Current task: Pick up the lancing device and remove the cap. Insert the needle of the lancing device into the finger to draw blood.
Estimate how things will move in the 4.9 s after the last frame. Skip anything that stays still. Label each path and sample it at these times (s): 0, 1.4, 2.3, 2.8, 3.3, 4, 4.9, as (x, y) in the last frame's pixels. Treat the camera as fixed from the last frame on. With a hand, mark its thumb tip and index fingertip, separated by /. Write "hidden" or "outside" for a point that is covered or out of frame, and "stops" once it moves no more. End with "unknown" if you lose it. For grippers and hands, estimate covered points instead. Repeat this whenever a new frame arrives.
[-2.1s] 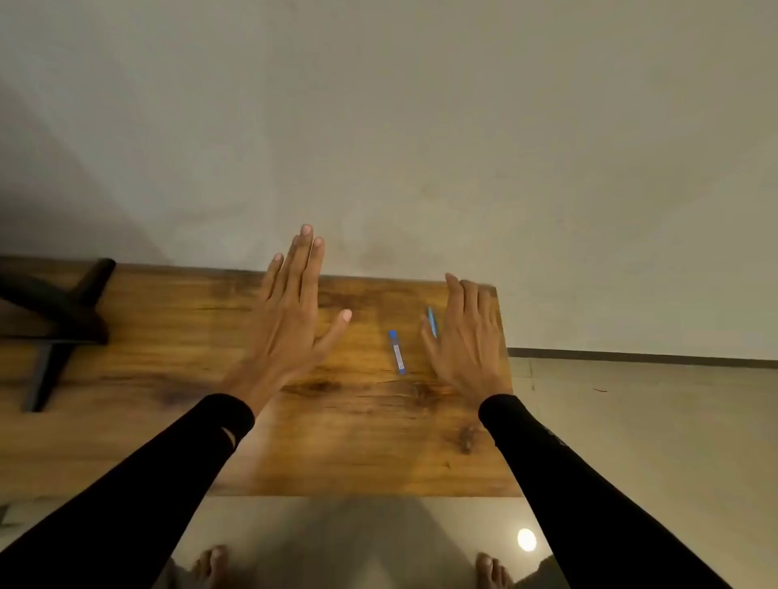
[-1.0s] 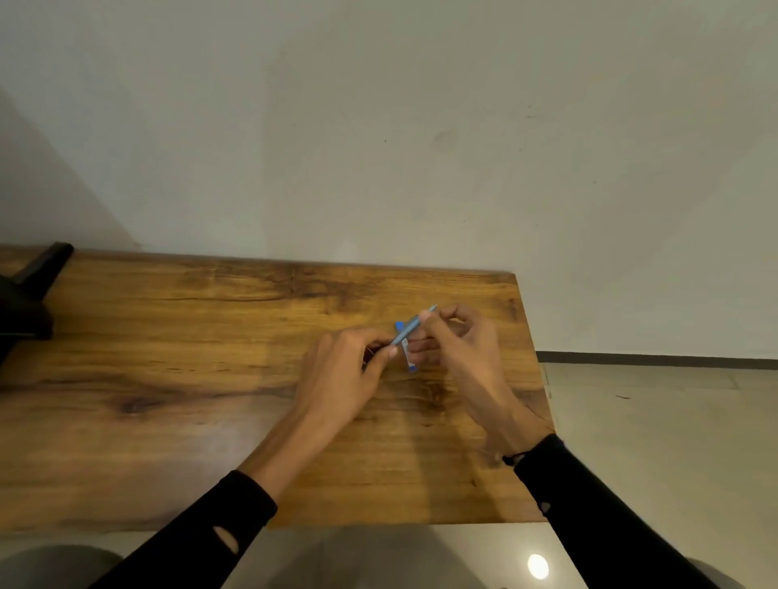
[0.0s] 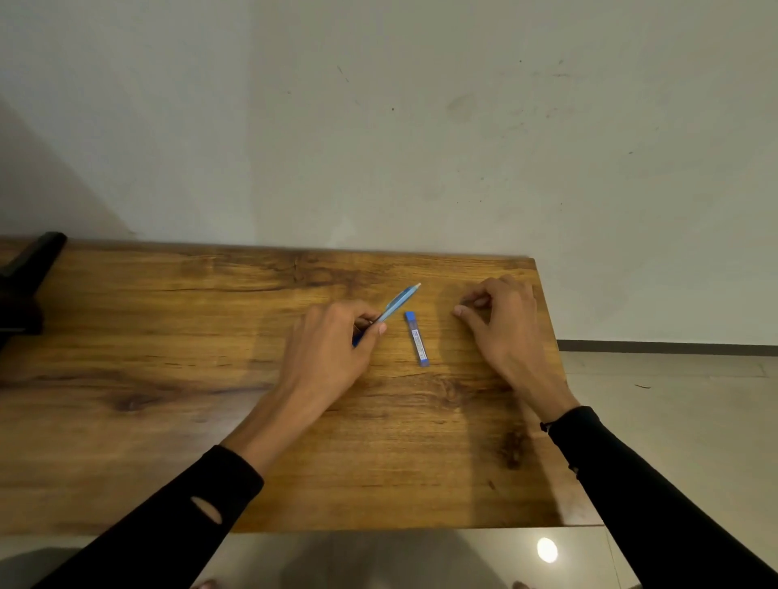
blue mechanical pencil: (384, 316) (364, 310) (390, 291) hidden hidden hidden hidden
lead refill tube with white label: (417, 340) (416, 334) (425, 339) (442, 309) (407, 315) (395, 340) (419, 359)
small blue tube cap: (410, 316) (411, 317) (404, 327) (400, 332) stops
thin pencil lead: hidden hidden hidden hidden hidden (362, 317) (347, 319)
left hand: (383, 320)/(382, 311) (372, 310)/(362, 299) (391, 297)/(393, 304) (359, 251)/(398, 277) (282, 257)/(405, 244) (269, 262)/(385, 235) (247, 249)/(367, 223)
right hand: (455, 307)/(466, 300) (406, 331)/(423, 339) (422, 340)/(432, 340) (440, 311)/(447, 310) (402, 321)/(405, 318) (378, 348)/(392, 347) (412, 366)/(417, 357)

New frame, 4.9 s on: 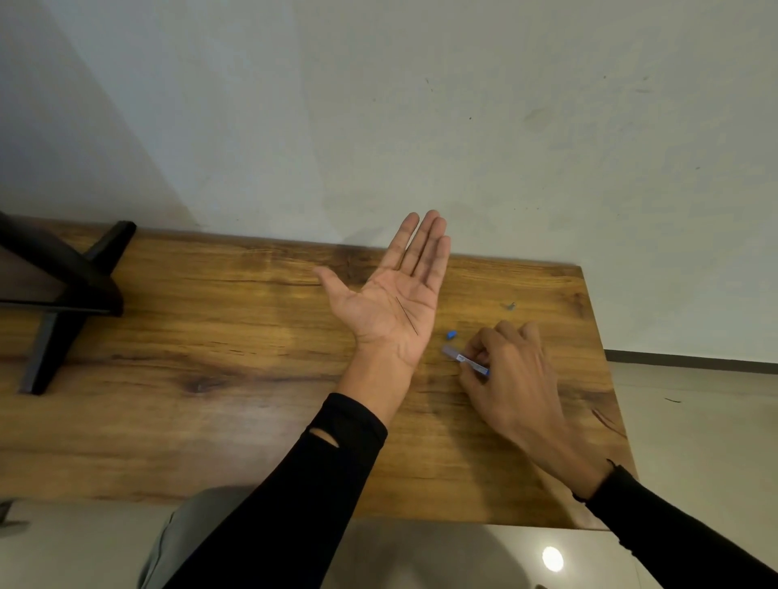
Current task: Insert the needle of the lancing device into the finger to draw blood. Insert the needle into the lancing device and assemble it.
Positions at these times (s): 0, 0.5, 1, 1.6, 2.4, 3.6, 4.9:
blue mechanical pencil: hidden hidden hidden (424, 291) (493, 280) (482, 271) (490, 271)
tiny white pencil eraser: hidden hidden hidden (500, 333) (500, 333) (500, 333) (521, 238)
thin pencil lead: (407, 318) (424, 321) (449, 311) (480, 298) (540, 214) hidden hidden
left hand: (320, 247)/(430, 226) (339, 243)/(448, 219) (351, 247)/(461, 222) (420, 292)/(411, 285) (490, 277)/(492, 276) (479, 266)/(479, 269) (489, 269)/(490, 265)
right hand: (463, 367)/(469, 358) (440, 316)/(442, 325) (429, 312)/(442, 332) (481, 278)/(486, 292) (545, 205)/(541, 213) (520, 263)/(516, 259) (519, 240)/(531, 235)

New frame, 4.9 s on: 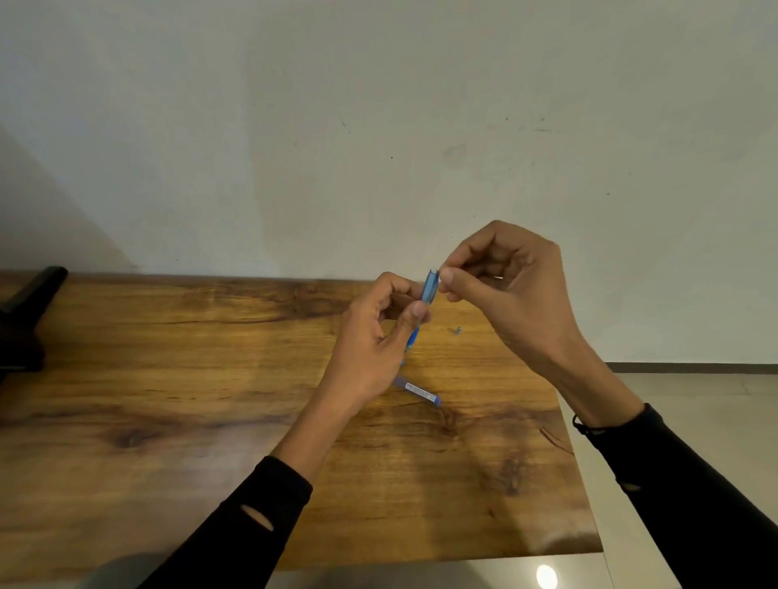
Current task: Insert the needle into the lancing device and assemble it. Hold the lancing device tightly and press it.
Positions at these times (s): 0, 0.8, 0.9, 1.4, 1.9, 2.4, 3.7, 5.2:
blue mechanical pencil: (424, 302) (429, 304) (429, 304) (427, 303) (426, 300) (424, 300) (429, 303) (563, 207)
translucent pencil end cap: (456, 330) (456, 330) (456, 330) (456, 330) (456, 330) hidden (445, 283) (634, 115)
left hand: (422, 300)/(424, 297) (422, 309)/(424, 305) (423, 310)/(425, 305) (417, 309)/(420, 307) (419, 305)/(417, 304) (418, 305)/(419, 303) (420, 311)/(421, 307) (406, 222)/(413, 239)
right hand: (445, 273)/(455, 268) (453, 282)/(447, 278) (454, 282)/(446, 277) (448, 283)/(445, 279) (466, 297)/(456, 276) (463, 329)/(461, 330) (456, 277)/(445, 278) (619, 100)/(603, 187)

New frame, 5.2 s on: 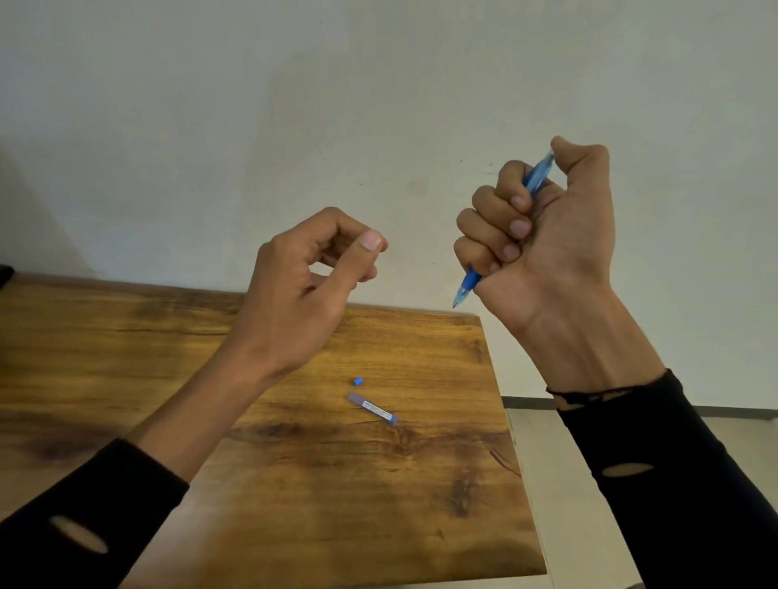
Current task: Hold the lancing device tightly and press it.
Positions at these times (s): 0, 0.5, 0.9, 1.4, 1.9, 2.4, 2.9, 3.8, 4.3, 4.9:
blue mechanical pencil: (503, 230) (490, 228) (504, 223) (498, 227) (492, 227) (490, 231) (494, 231) (493, 232) (495, 230) (451, 366)
translucent pencil end cap: (551, 155) (541, 148) (558, 140) (550, 148) (546, 147) (543, 153) (546, 150) (547, 154) (549, 152) (424, 302)
left hand: (370, 232)/(376, 251) (351, 227)/(360, 244) (362, 237)/(367, 243) (360, 247)/(363, 248) (360, 248)/(363, 247) (364, 247)/(367, 250) (365, 248)/(368, 250) (371, 258)/(371, 257) (372, 259)/(372, 258) (371, 274)/(370, 270)
right hand: (545, 148)/(532, 212) (537, 140)/(522, 206) (552, 132)/(533, 202) (544, 138)/(531, 203) (540, 137)/(528, 205) (537, 142)/(528, 206) (539, 143)/(529, 208) (541, 143)/(530, 208) (545, 146)/(530, 205) (424, 300)/(431, 316)

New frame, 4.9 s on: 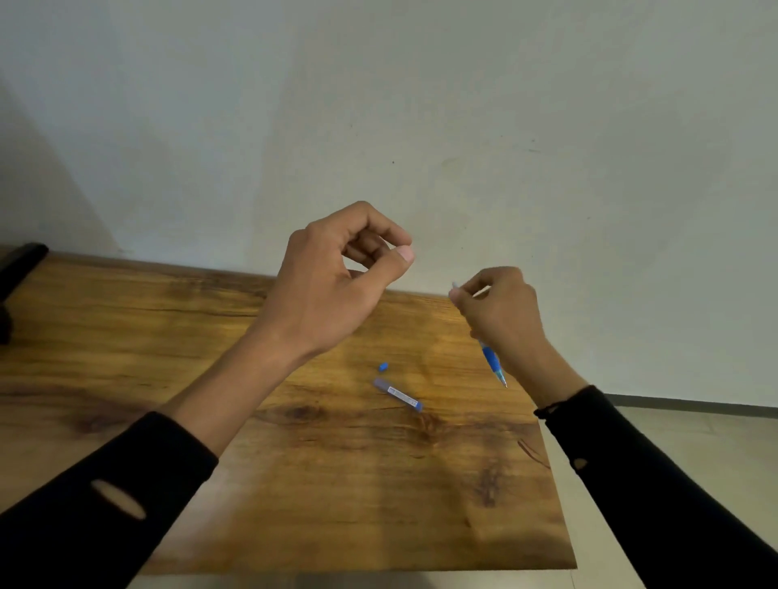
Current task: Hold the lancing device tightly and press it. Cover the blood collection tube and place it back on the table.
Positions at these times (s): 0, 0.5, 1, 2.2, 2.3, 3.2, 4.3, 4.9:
blue mechanical pencil: (487, 351) (456, 386) (452, 385) (437, 389) stops
lead refill tube with white label: (399, 395) (399, 395) (399, 395) (358, 290) (359, 295) (364, 295) (367, 297) (391, 350)
small blue tube cap: (383, 366) (383, 366) (383, 366) (383, 366) (383, 366) hidden (363, 260) (384, 323)
translucent pencil end cap: (455, 285) (440, 337) hidden hidden hidden (434, 336) hidden hidden
left hand: (405, 252)/(403, 249) (411, 256)/(409, 253) (406, 265)/(410, 269) (370, 271)/(375, 280) (373, 275)/(378, 284) (381, 279)/(389, 286) (383, 274)/(391, 287) (381, 314)/(375, 323)
right hand: (453, 283)/(460, 300) (438, 339)/(453, 336) (429, 330)/(453, 325) (393, 321)/(389, 317) (385, 340)/(380, 331) (424, 258)/(404, 249) (366, 332)/(372, 254) (387, 383)/(378, 310)

